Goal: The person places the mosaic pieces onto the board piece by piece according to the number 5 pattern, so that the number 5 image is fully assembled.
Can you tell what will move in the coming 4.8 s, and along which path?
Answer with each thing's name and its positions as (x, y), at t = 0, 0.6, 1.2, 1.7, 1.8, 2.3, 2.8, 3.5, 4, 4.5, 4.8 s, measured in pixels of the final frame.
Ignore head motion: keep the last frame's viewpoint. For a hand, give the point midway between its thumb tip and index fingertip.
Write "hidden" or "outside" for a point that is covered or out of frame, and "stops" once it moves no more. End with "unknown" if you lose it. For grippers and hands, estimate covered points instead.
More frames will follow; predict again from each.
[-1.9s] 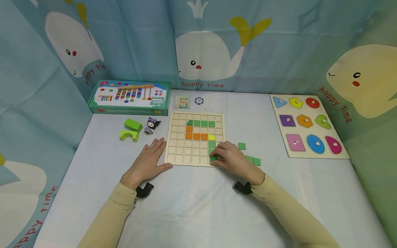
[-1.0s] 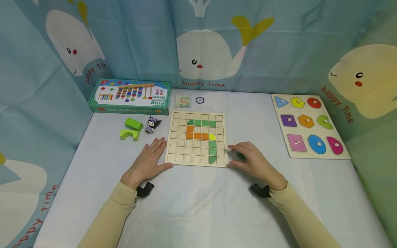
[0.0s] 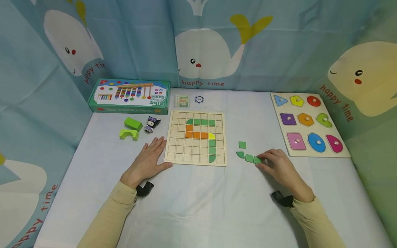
green square tile: (257, 161) (244, 155) (216, 160) (206, 158) stops
green square tile: (249, 158) (249, 158) (249, 158) (249, 158) (249, 158) (249, 158) (249, 158) (248, 157) (246, 154) (232, 147) (215, 148)
right hand: (265, 163) (253, 158) (224, 161) (214, 159) (213, 160) (211, 160) (214, 160) (254, 158) (254, 155) (238, 148) (221, 149)

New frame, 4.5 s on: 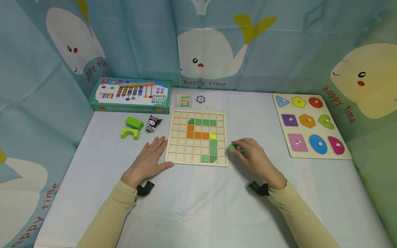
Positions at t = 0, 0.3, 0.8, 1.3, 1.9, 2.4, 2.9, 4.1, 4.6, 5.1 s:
green square tile: (233, 147) (216, 148) (199, 155) stops
green quarter-circle tile: (242, 155) (242, 155) (242, 155) (242, 155) (242, 155) (242, 155) (242, 154) (210, 155) (190, 157) (188, 156)
right hand: (239, 149) (222, 150) (206, 157) (203, 160) (210, 158) (243, 156) (251, 158) (218, 156) (198, 159) (196, 158)

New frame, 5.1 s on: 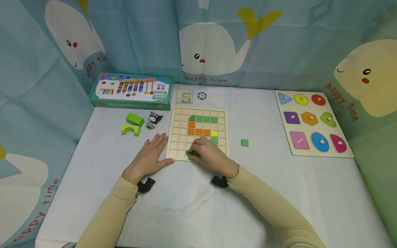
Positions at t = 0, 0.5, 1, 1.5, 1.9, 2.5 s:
green square tile: (244, 143) (244, 143) (245, 143) (245, 143) (244, 142) (227, 137)
right hand: (197, 156) (198, 157) (233, 141) (254, 143) (254, 144) (235, 139)

